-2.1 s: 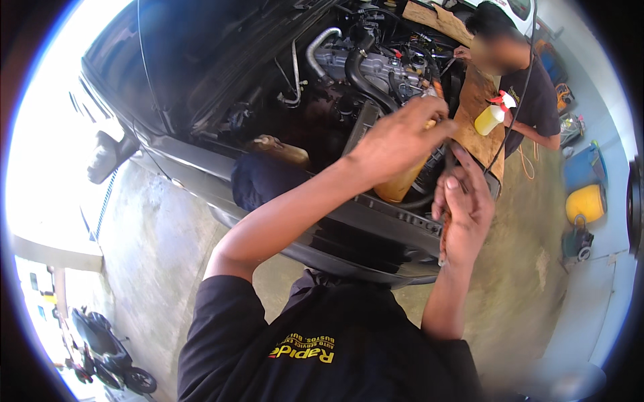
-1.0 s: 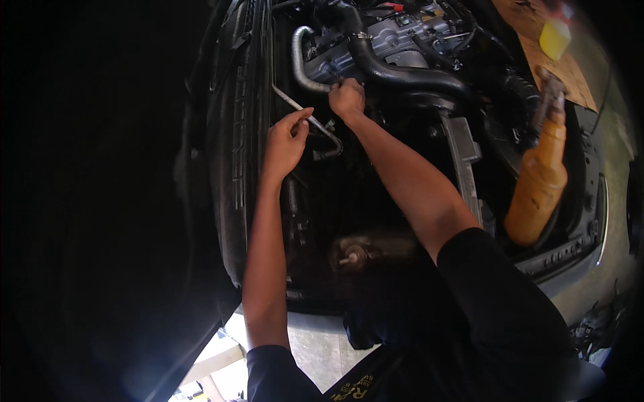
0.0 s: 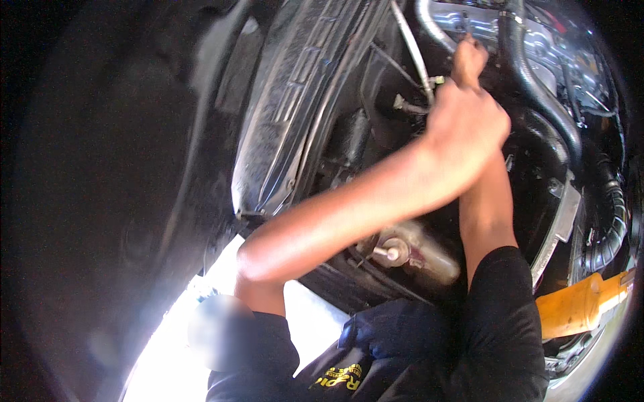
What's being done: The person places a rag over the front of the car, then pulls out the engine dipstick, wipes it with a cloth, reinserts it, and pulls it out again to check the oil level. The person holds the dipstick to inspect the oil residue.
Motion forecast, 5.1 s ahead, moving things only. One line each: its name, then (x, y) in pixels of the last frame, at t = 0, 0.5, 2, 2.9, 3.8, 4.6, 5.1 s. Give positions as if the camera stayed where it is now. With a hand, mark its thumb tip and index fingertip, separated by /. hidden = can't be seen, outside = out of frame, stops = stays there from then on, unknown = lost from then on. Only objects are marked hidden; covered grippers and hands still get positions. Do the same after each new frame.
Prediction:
left hand: (475, 131)/(471, 121) (425, 219)/(438, 199) (436, 226)/(452, 200) (432, 228)/(450, 203) (427, 234)/(450, 208) stops

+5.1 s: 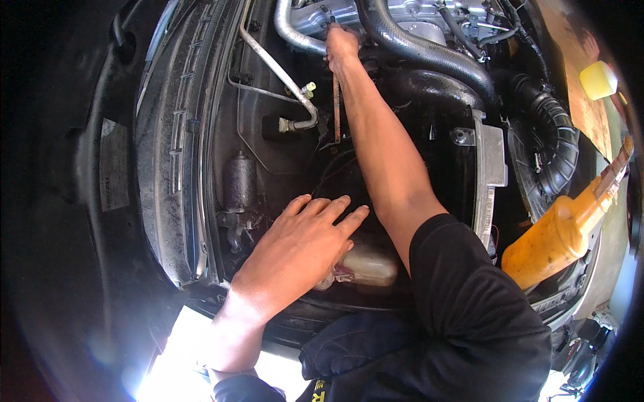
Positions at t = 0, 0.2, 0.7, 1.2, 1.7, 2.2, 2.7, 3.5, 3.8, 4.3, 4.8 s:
orange-handled wrench: (336, 88) (349, 86) hidden hidden hidden hidden hidden (343, 78) (346, 77) (340, 76) (334, 75)
right hand: (333, 24)/(330, 32) (339, 23)/(338, 27) (338, 23)/(342, 25) (338, 21)/(344, 23) (341, 24)/(340, 26) (332, 26)/(339, 26) (329, 28)/(338, 28) (335, 22)/(330, 23) (337, 20)/(334, 25) (329, 33)/(334, 38) (320, 35)/(319, 36)

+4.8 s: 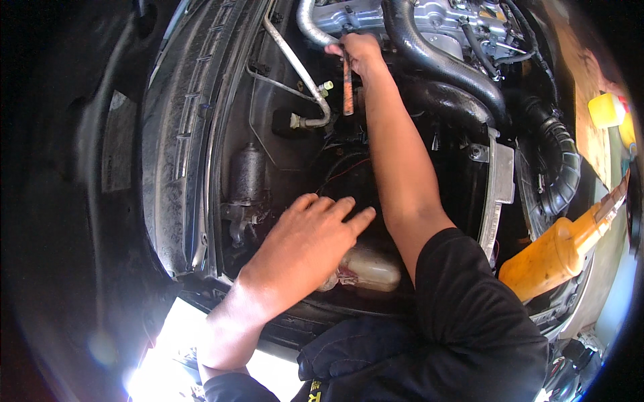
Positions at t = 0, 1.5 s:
orange-handled wrench: (347, 76) (323, 78)
left hand: (342, 240)/(365, 205) (311, 105)/(314, 87)

